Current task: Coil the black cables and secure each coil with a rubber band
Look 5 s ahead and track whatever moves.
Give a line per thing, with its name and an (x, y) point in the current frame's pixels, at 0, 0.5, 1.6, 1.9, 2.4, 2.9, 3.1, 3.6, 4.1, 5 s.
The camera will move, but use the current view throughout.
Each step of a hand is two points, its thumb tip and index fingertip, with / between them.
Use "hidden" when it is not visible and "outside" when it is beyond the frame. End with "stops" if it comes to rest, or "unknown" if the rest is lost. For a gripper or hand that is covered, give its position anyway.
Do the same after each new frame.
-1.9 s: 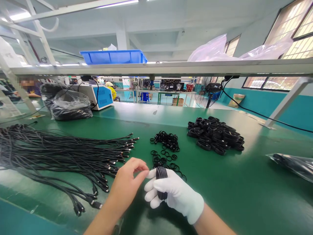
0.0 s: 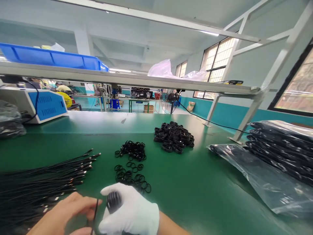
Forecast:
black USB cable: (113, 201) (105, 218) (115, 210) (116, 208) (102, 209) (104, 214) (105, 214) (103, 217) (102, 213) (105, 209)
black rubber band: (95, 215) (110, 232) (105, 216) (95, 205) hidden hidden hidden hidden hidden hidden
right hand: outside/(103, 195) outside/(110, 182) outside/(108, 210) (110, 231)/(100, 204) (93, 221)/(96, 199) outside/(96, 212) outside/(98, 213) outside/(91, 217) outside/(93, 207) (100, 229)/(103, 198)

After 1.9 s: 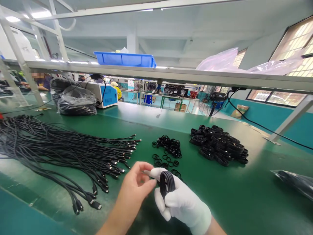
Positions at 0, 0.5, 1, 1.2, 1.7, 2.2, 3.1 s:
black USB cable: (167, 185) (153, 180) (154, 185) (155, 185) (152, 187) (152, 184) (152, 182)
left hand: (156, 180)/(155, 171) (156, 171)/(155, 168) (156, 184)/(151, 187) (154, 184)/(151, 189) (144, 182)/(153, 178) (145, 175)/(151, 171) (143, 168)/(146, 164)
right hand: (167, 201)/(152, 176) (151, 186)/(147, 171) (148, 199)/(147, 180) (150, 200)/(148, 182) (148, 209)/(144, 182) (149, 201)/(145, 176) (150, 195)/(150, 173)

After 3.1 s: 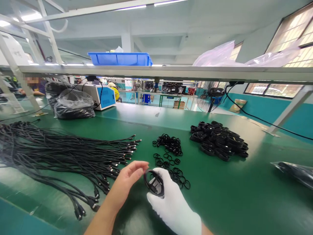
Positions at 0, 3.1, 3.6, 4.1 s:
black USB cable: hidden hidden (55, 194) (131, 193)
left hand: (143, 170)/(147, 165) outside (61, 194)/(72, 192) (124, 196)/(131, 197)
right hand: (152, 196)/(151, 174) (202, 161)/(199, 159) unknown

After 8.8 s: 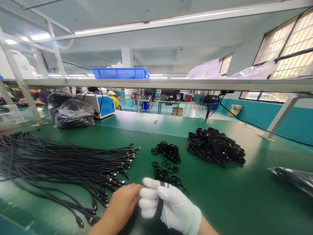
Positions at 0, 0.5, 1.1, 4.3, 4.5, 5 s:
black USB cable: (159, 204) (164, 193) (153, 218) (155, 206) (156, 206) (154, 209)
left hand: (140, 192)/(145, 196) (149, 209)/(152, 217) (148, 202)/(145, 198) (147, 202)/(159, 202) (149, 202)/(155, 195) (145, 205)/(154, 200)
right hand: (164, 191)/(158, 190) (163, 175)/(156, 170) (145, 218)/(136, 224) outside/(136, 200) (146, 229)/(137, 212) (145, 233)/(140, 227)

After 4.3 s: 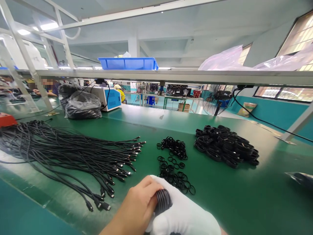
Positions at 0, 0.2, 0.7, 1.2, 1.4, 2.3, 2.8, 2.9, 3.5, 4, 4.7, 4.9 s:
black USB cable: (163, 200) (163, 200) (161, 202) (159, 202) (164, 194) (161, 202) (184, 175) (183, 174) (168, 179) (169, 178) (160, 191) (168, 184)
black rubber band: hidden hidden hidden hidden hidden hidden hidden (159, 182) (161, 184) (154, 189) (161, 207) (160, 187)
left hand: (154, 195)/(166, 196) (156, 195)/(162, 189) (152, 197)/(160, 194) (149, 193)/(158, 188) (152, 202)/(155, 199) (153, 192)/(159, 195) (155, 181)/(158, 181) (155, 185)/(158, 184) (162, 184)/(158, 191) (149, 190)/(153, 193) (159, 212)/(157, 200) (152, 186)/(154, 190)
right hand: outside/(143, 192) (154, 223)/(144, 204) (152, 226)/(147, 219) (151, 219)/(148, 215) (155, 198)/(153, 193) (151, 220)/(149, 212) (177, 164)/(177, 164) (176, 165)/(176, 165) (165, 184)/(168, 181) (164, 191)/(162, 177) (154, 207)/(157, 166) (159, 200)/(157, 184)

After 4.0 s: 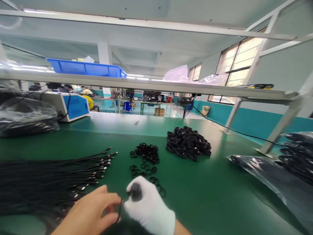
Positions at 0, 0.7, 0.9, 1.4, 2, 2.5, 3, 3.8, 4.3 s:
black USB cable: (136, 192) (126, 211) (135, 200) (136, 212) (135, 204) (123, 206) (124, 213) (124, 205) (121, 211)
black rubber band: (119, 211) (127, 231) (126, 205) (127, 234) (119, 203) hidden hidden hidden hidden
left hand: (113, 215)/(119, 215) outside/(124, 223) (116, 207)/(120, 212) (121, 222)/outside (123, 203)/(129, 186) (122, 192)/(125, 186) (131, 190)/(126, 193) (125, 203)/(119, 211) (112, 205)/(124, 196)
right hand: (129, 209)/(129, 193) (118, 234)/(125, 182) (124, 222)/(123, 203) outside/(128, 206) (128, 234)/(118, 212) (132, 184)/(112, 209) (120, 215)/(115, 205) (116, 224)/(116, 206) outside/(110, 206)

